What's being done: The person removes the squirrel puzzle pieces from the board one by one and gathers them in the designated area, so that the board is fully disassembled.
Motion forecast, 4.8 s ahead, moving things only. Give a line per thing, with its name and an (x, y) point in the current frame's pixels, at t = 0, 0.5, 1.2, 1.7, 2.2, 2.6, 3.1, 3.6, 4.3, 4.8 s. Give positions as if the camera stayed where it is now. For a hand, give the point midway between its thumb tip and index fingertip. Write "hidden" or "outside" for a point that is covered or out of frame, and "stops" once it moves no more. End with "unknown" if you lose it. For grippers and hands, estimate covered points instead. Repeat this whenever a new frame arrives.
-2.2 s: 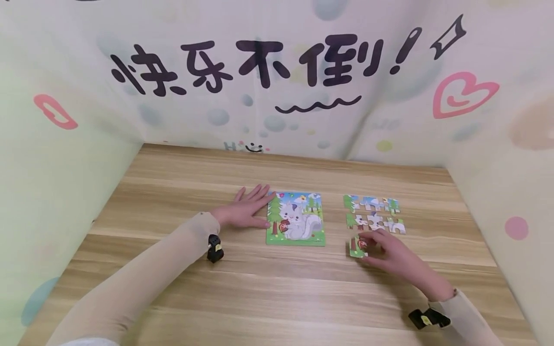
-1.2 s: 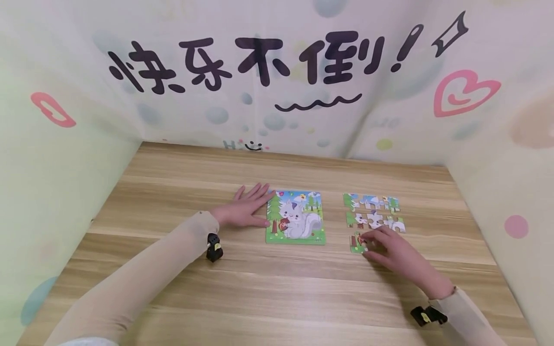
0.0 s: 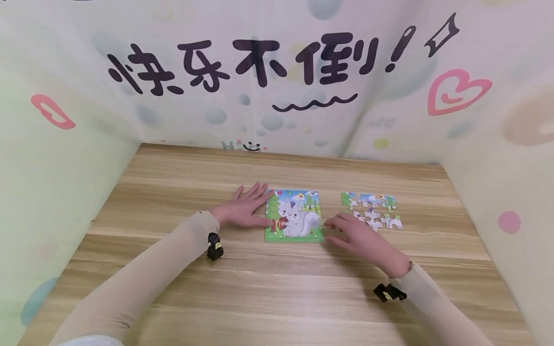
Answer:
puzzle piece with white squirrel body: (293, 229) (293, 229) (293, 227) (293, 228) (293, 228) (293, 228) (294, 227) (295, 227) (302, 231) (324, 237)
right hand: (325, 233) (299, 230) (290, 228) (289, 233) (290, 233) (290, 232) (291, 231) (292, 231) (302, 232) (327, 237)

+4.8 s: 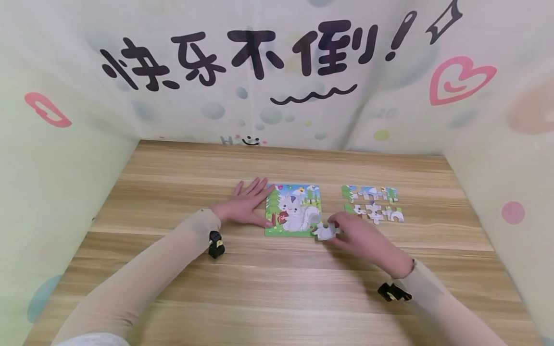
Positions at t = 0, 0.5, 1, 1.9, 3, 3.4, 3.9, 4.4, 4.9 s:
puzzle piece with white squirrel body: (325, 232) (359, 231) (378, 231) (382, 234) stops
right hand: (328, 232) (361, 232) (380, 233) (384, 235) (348, 223) (314, 227) (307, 227) stops

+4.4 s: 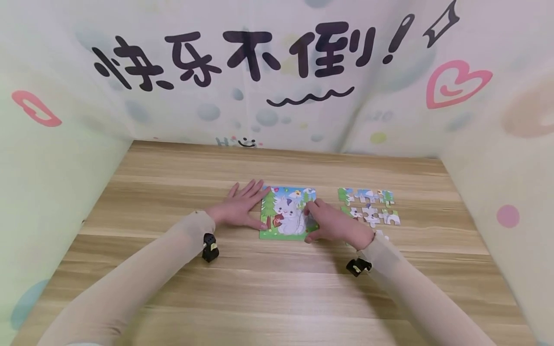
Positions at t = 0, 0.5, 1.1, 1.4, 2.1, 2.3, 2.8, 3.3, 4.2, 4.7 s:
puzzle piece with squirrel tail and grass: (308, 226) (307, 226) (308, 224) (309, 225) (317, 236) (329, 237) (372, 236) (401, 236) stops
right hand: (304, 227) (304, 227) (304, 227) (306, 227) (316, 236) (327, 237) (371, 236) (399, 238) stops

